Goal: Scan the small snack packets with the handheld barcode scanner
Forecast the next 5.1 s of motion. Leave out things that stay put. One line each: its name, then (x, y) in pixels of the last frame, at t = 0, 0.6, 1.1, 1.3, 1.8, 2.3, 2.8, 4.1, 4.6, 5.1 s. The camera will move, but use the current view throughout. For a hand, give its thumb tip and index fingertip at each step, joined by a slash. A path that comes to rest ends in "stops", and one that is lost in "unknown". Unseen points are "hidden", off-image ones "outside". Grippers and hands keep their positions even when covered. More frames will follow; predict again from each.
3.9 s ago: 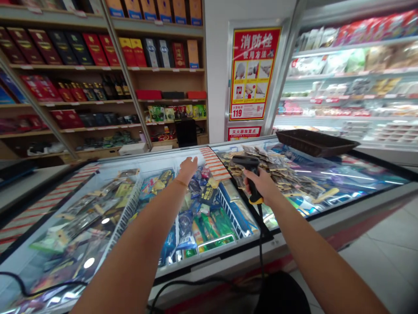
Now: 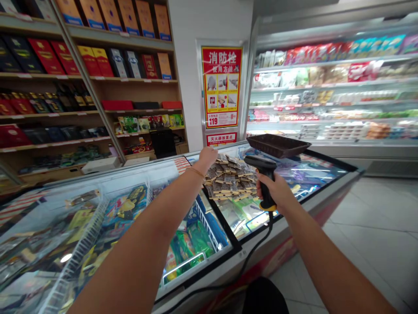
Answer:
black handheld barcode scanner: (264, 174) (200, 188) (172, 198) (174, 201) (173, 204) (164, 211) (163, 213) (255, 184) (241, 183) (193, 189)
small tan-edged snack packet: hidden hidden (19, 268) (60, 238) (142, 195) (140, 199) (139, 199) (204, 164) hidden hidden
right hand: (253, 174)/(259, 176) (189, 191)/(200, 191) (162, 202)/(174, 200) (164, 206)/(175, 203) (164, 211)/(174, 211) (160, 224)/(167, 221) (159, 224)/(167, 224) (245, 185)/(250, 188) (231, 186)/(236, 187) (183, 193)/(194, 193)

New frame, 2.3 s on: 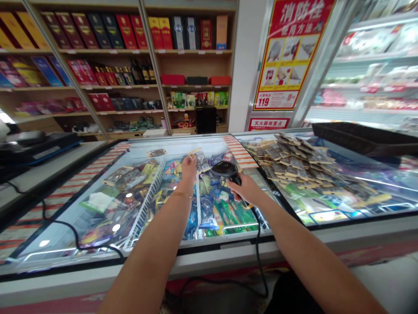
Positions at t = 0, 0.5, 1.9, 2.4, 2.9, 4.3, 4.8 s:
black handheld barcode scanner: (229, 174) (228, 175) (351, 169) (327, 164) (264, 159) (237, 174) (236, 175)
small tan-edged snack packet: (200, 161) (199, 161) (263, 141) hidden hidden hidden hidden
left hand: (196, 156)/(194, 160) (197, 155)/(193, 158) (262, 140)/(262, 141) unknown
right hand: (225, 184)/(230, 184) (225, 183)/(231, 185) (338, 167)/(338, 172) (315, 164)/(315, 169) (255, 160)/(261, 164) (230, 178)/(238, 181) (230, 182)/(237, 185)

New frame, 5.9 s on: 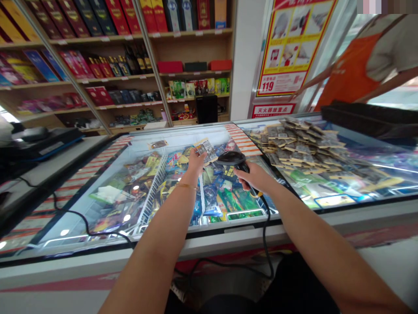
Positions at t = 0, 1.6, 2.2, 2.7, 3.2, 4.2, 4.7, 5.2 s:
black handheld barcode scanner: (236, 163) (362, 146) (267, 145) (255, 150) (251, 153) (257, 159) (251, 160) (248, 163)
small tan-edged snack packet: (206, 152) (276, 127) hidden hidden hidden hidden hidden hidden
small tan-edged snack packet: (159, 144) (159, 144) (159, 144) hidden hidden (202, 147) (204, 148) (205, 149)
left hand: (208, 152)/(200, 149) (274, 123)/(274, 125) (198, 138)/(194, 137) unknown
right hand: (232, 173)/(238, 173) (346, 147)/(351, 153) (258, 147)/(265, 151) (248, 153)/(253, 156) (244, 158)/(251, 160) (249, 162)/(256, 163) (245, 166)/(252, 167) (243, 169)/(248, 171)

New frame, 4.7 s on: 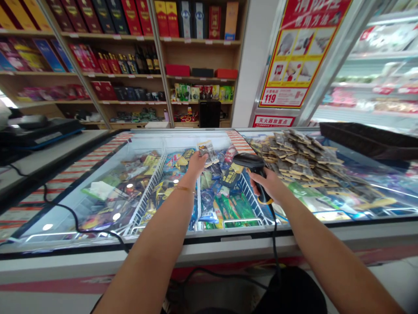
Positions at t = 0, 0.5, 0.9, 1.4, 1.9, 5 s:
black handheld barcode scanner: (253, 168) (249, 171) (250, 170) (278, 160) (365, 166) (190, 153)
small tan-edged snack packet: (205, 152) (207, 153) (208, 154) (223, 146) (279, 127) hidden
right hand: (246, 174)/(252, 175) (244, 177)/(249, 179) (244, 177)/(250, 178) (270, 164)/(275, 166) (353, 164)/(356, 170) (266, 200)/(259, 188)

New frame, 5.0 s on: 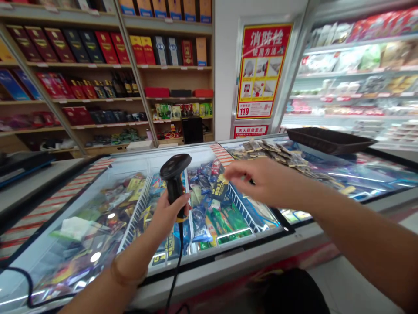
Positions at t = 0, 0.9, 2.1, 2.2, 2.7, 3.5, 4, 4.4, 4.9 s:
black handheld barcode scanner: (174, 176) (182, 185) (178, 195) (177, 195) (179, 194) (180, 196) (175, 194) (174, 194) (180, 196)
small tan-edged snack packet: hidden (247, 140) (196, 168) stops
left hand: (192, 195)/(185, 193) (191, 199)/(186, 198) (185, 210)/(178, 209) (185, 210)/(179, 210) (187, 210)/(180, 209) (186, 211)/(180, 209) (183, 208)/(177, 207) (183, 208)/(176, 205) (186, 212)/(180, 209)
right hand: (247, 212)/(240, 201) (242, 145)/(249, 141) (196, 164)/(196, 166) stops

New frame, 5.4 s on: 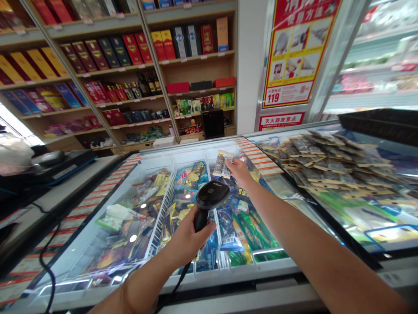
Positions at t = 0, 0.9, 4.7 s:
black handheld barcode scanner: (210, 201) (211, 182) (203, 179)
left hand: (218, 221)/(209, 216) (222, 196)/(213, 194) (217, 190)/(208, 192)
right hand: (224, 160)/(224, 162) (228, 157)/(227, 160) (316, 130)/(325, 129)

